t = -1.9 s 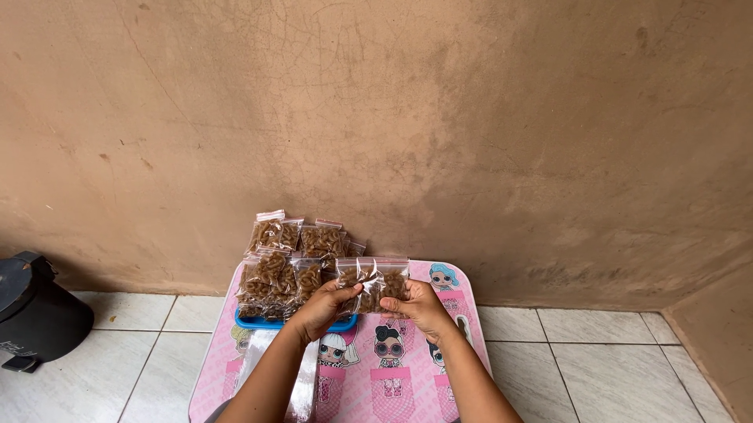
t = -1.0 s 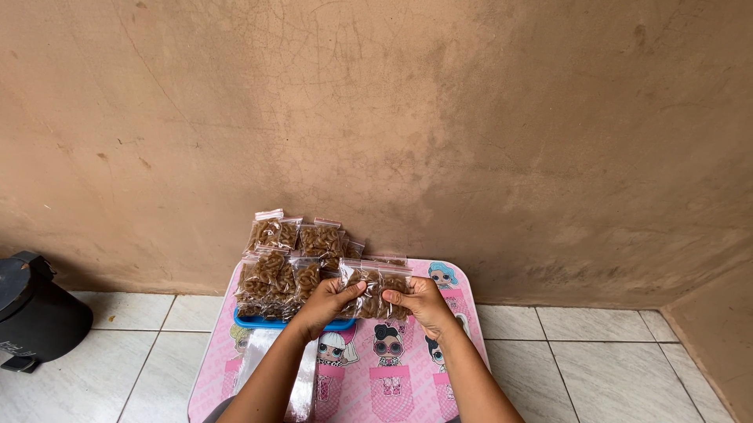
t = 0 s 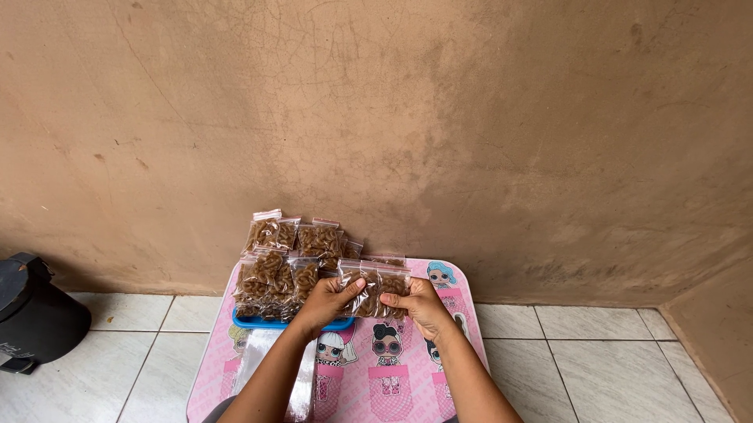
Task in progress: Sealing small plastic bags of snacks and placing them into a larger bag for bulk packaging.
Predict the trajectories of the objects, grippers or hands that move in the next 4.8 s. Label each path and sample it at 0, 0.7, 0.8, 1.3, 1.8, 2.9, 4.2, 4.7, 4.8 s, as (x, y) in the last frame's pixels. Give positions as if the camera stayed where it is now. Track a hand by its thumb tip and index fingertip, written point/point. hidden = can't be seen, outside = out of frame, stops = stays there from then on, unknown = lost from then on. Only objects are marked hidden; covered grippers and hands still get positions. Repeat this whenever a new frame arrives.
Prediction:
left hand: (371, 280)/(373, 290) (373, 274)/(377, 285) (365, 272)/(369, 283) (365, 271)/(367, 288) (372, 284)/(368, 289) (374, 303)/(370, 282) (367, 297)/(366, 283) stops
right hand: (377, 296)/(377, 279) (382, 288)/(378, 281) (387, 282)/(381, 280) (385, 283)/(381, 277) (377, 287)/(376, 275) (379, 294)/(379, 292) (379, 289)/(378, 283) stops

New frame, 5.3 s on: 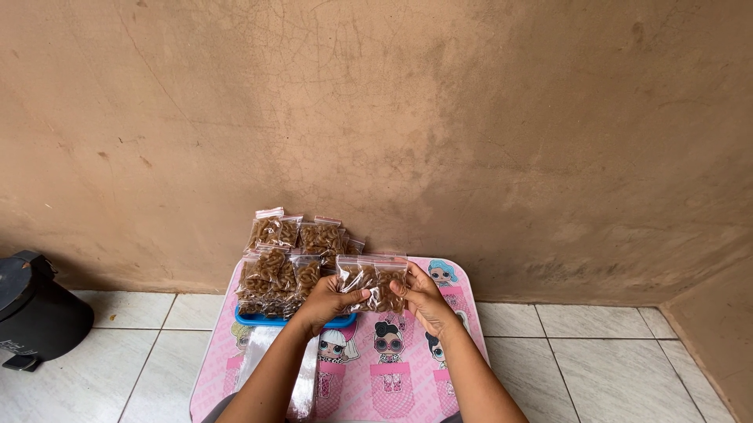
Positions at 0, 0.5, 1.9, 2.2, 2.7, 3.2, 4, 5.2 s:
clear bag filled with snack packets: (372, 284) (376, 288) (377, 285) (374, 284) (375, 283) (375, 285) (375, 286) (416, 292)
left hand: (373, 293)/(371, 282) (379, 292)/(376, 284) (370, 279)/(371, 278) (368, 278)/(369, 275) (368, 274)/(369, 277) (367, 276)/(370, 275) (375, 286)/(370, 279) (397, 288)/(399, 292)
right hand: (389, 282)/(391, 259) (378, 288)/(376, 276) (383, 283)/(381, 278) (383, 281)/(381, 276) (383, 281)/(382, 276) (384, 281)/(382, 277) (385, 280)/(381, 278) (421, 291)/(426, 283)

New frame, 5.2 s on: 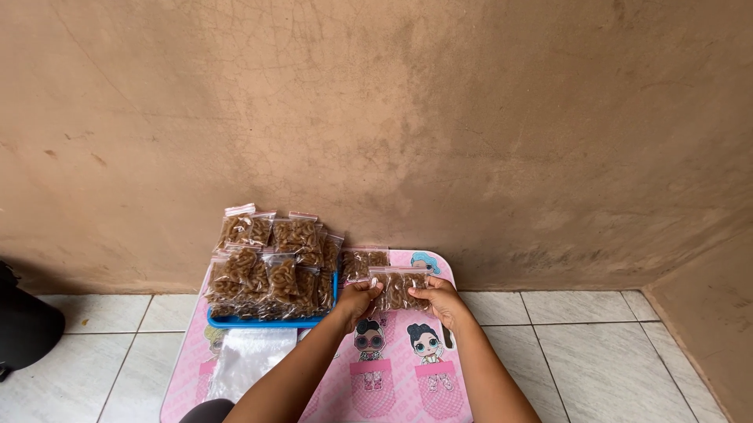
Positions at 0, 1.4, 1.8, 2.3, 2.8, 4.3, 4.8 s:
clear bag filled with snack packets: (399, 289) (407, 266) (406, 267) (409, 268) stops
large clear plastic bag: (252, 367) (252, 367) (252, 367) (252, 367) (252, 367) (258, 378) (269, 342)
left hand: (380, 286)/(382, 290) (407, 296)/(400, 273) (408, 297)/(398, 271) (392, 295)/(378, 271) (387, 301)/(378, 273) (275, 332)/(279, 319) (256, 362)/(256, 331)
right hand: (404, 288)/(409, 280) (412, 292)/(411, 271) (411, 294)/(411, 270) (407, 293)/(407, 270) (407, 299)/(407, 277) (286, 375)/(289, 371) (299, 337)/(297, 338)

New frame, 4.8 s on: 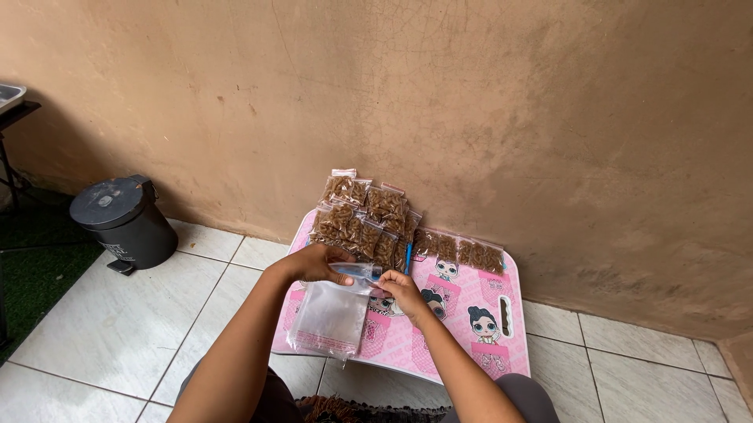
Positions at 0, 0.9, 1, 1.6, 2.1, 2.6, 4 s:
large clear plastic bag: (356, 277) (395, 247) (396, 246) (399, 251) (401, 249) (387, 249) (405, 252)
small zip packet of brown snacks: (380, 291) (380, 291) (380, 291) (380, 291) (380, 291) (380, 291) (468, 249)
left hand: (354, 283)/(351, 263) (361, 257)/(353, 260) (374, 228)/(370, 244) (400, 245)/(393, 245) (403, 237)/(400, 237) (376, 225)/(373, 222) (397, 231)/(394, 228)
right hand: (379, 282)/(378, 282) (434, 247)/(431, 247) (433, 247)/(429, 246) (451, 237)/(436, 232) (438, 246)/(437, 241) (433, 247)/(428, 243) (457, 249)/(463, 238)

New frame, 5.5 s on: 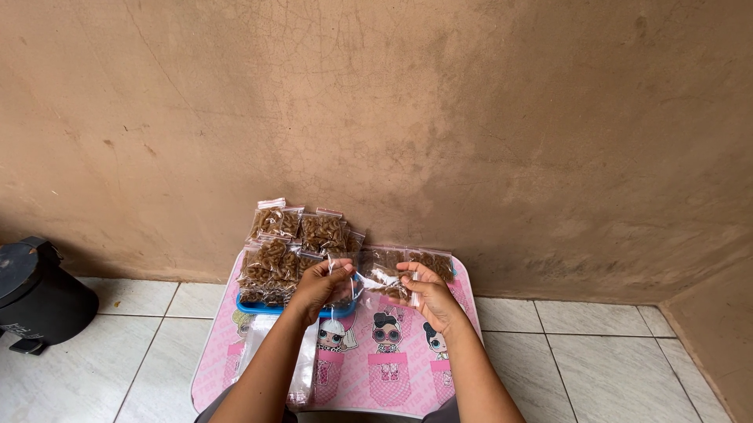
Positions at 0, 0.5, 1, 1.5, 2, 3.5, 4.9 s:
large clear plastic bag: (356, 286) (362, 296) (375, 306) stops
small zip packet of brown snacks: (397, 283) (379, 283) (375, 286) (374, 283) (377, 286) (380, 284) (375, 282)
left hand: (353, 265)/(350, 263) (368, 282)/(363, 275) (383, 288)/(381, 280) (377, 293)/(376, 281) (384, 280)/(386, 282) (382, 271)/(385, 282) (378, 269)/(384, 277)
right hand: (399, 276)/(396, 266) (385, 285)/(379, 272) (385, 291)/(383, 281) (393, 284)/(393, 279) (393, 285)/(396, 281) stops

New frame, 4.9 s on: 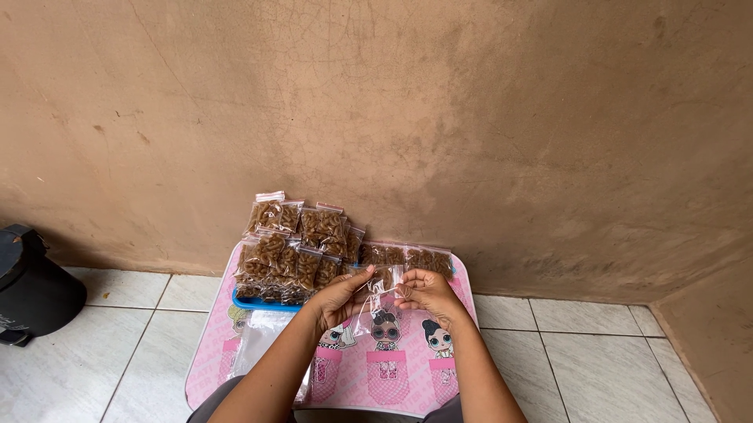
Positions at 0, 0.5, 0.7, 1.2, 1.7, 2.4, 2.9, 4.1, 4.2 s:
large clear plastic bag: (374, 301) (357, 301) (334, 295) (285, 280) (285, 274) (344, 276) (354, 277) (365, 293) (366, 293)
small zip packet of brown snacks: (375, 281) (360, 281) (338, 274) (263, 257) (263, 250) (335, 255) (353, 257) (367, 272) (367, 272)
small zip packet of brown snacks: (328, 270) (328, 270) (328, 270) (328, 270) (332, 277) (426, 252) (412, 256) (391, 278) (390, 279)
left hand: (378, 267)/(383, 275) (368, 290)/(367, 282) (347, 283)/(346, 275) (262, 256)/(269, 262) (261, 247)/(269, 254) (330, 245)/(337, 252) (346, 243)/(354, 250) (368, 260)/(373, 268) (367, 259)/(374, 267)
right hand: (394, 287)/(399, 283) (385, 282)/(388, 278) (388, 269)/(389, 270) (332, 279)/(337, 277) (342, 267)/(347, 267) (423, 246)/(432, 241) (414, 254)/(424, 247) (387, 277)/(391, 264) (385, 279)/(391, 266)

